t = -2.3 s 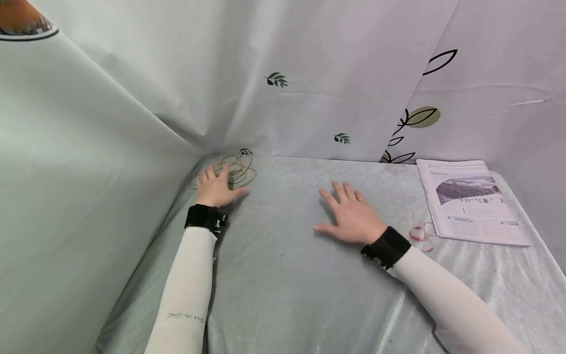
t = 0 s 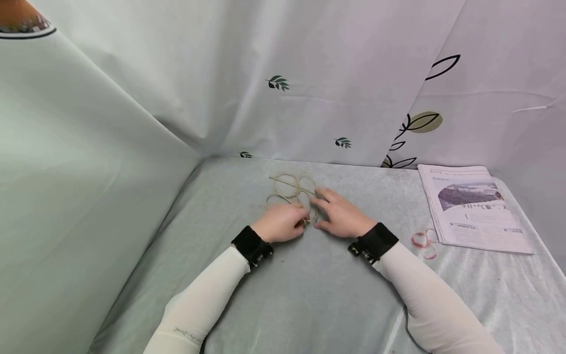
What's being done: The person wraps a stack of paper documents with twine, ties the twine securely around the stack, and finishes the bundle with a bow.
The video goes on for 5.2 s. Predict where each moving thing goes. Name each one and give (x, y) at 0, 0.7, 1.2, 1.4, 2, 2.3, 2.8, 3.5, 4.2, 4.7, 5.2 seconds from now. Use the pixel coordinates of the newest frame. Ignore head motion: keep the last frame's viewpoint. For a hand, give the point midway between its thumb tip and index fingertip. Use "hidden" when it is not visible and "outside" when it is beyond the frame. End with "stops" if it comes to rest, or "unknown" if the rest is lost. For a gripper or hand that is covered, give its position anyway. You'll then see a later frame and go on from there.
tan twine: (297, 192) (309, 198) (322, 203) (332, 204) (338, 194) (340, 192) (336, 203) (334, 217) stops
left hand: (301, 225) (290, 207) (266, 206) (251, 204) (221, 186) (212, 177) (224, 183) (278, 207) (242, 210) (211, 211) (189, 204)
right hand: (310, 214) (333, 220) (373, 221) (387, 217) (430, 202) (453, 200) unknown

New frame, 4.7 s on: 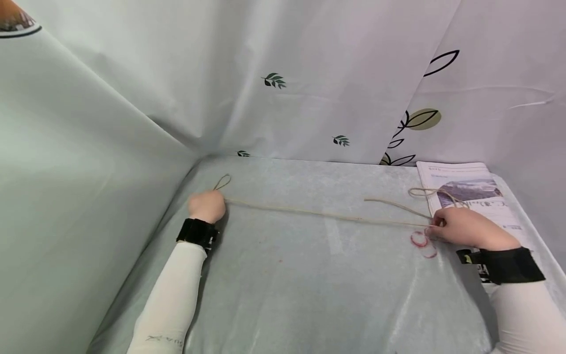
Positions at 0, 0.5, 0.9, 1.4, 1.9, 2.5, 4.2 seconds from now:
tan twine: (333, 216) (335, 216) (334, 215) (336, 215) (342, 229) (344, 242) (337, 240)
left hand: (208, 211) (186, 204) (187, 204) (240, 201) (250, 222) (247, 236) (368, 221)

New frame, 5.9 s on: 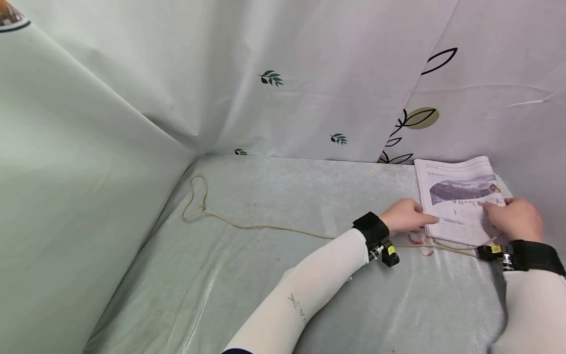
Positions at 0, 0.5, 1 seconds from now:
stack of newspapers: (462, 201) (462, 195) (444, 196)

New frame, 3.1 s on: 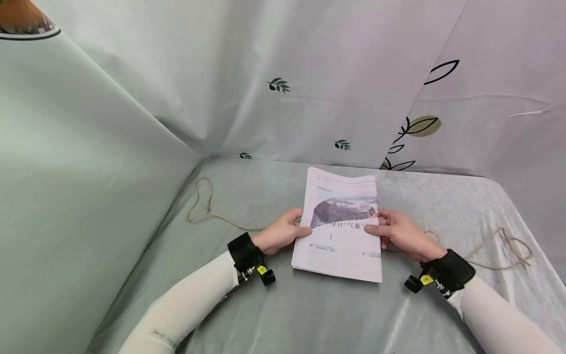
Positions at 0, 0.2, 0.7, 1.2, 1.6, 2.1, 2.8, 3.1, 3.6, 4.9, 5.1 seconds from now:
tan twine: (252, 229) (252, 229) (252, 229) (252, 229) (252, 229) (252, 229) (252, 229) (252, 229) (252, 229) (304, 235) (305, 235)
stack of newspapers: (341, 225) (335, 231) (331, 239) (333, 241) (333, 242) (338, 244) (356, 246) stops
left hand: (312, 225) (307, 232) (301, 245) (299, 250) (299, 248) (296, 240) (295, 238) (261, 209) (207, 190) (243, 193) (252, 196)
right hand: (366, 227) (361, 231) (356, 238) (360, 238) (363, 246) (369, 249) (390, 250) (388, 246) (387, 244) stops

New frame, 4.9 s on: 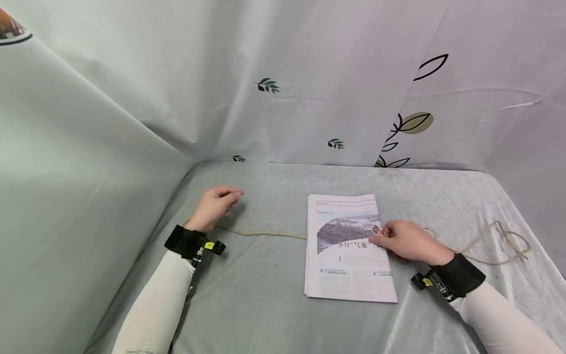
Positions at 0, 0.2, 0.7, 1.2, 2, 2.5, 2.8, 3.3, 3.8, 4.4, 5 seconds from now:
tan twine: (294, 236) (295, 236) (295, 236) (297, 236) (260, 233) (271, 239) (347, 236) (366, 217) (374, 215) (379, 223) (385, 230)
left hand: (234, 194) (243, 198) (270, 216) (287, 221) (322, 239) (333, 250) (326, 248) (307, 234) (304, 228) (316, 245) (312, 247)
right hand: (377, 244) (377, 243) (377, 243) (377, 242) (347, 244) (346, 253) (368, 234) (432, 207) (471, 207) (408, 222) (459, 221)

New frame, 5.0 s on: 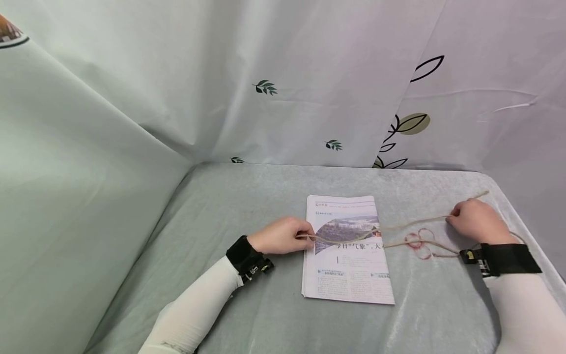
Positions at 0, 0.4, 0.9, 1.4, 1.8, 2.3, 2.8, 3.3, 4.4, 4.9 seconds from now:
tan twine: (382, 230) (384, 225) (389, 232) (389, 232) (389, 233) (389, 232) (389, 230) (388, 231) (414, 226) (422, 225)
left hand: (310, 247) (312, 249) (311, 248) (314, 242) (314, 241) (314, 239) (313, 230) (313, 230) (307, 218) (303, 223)

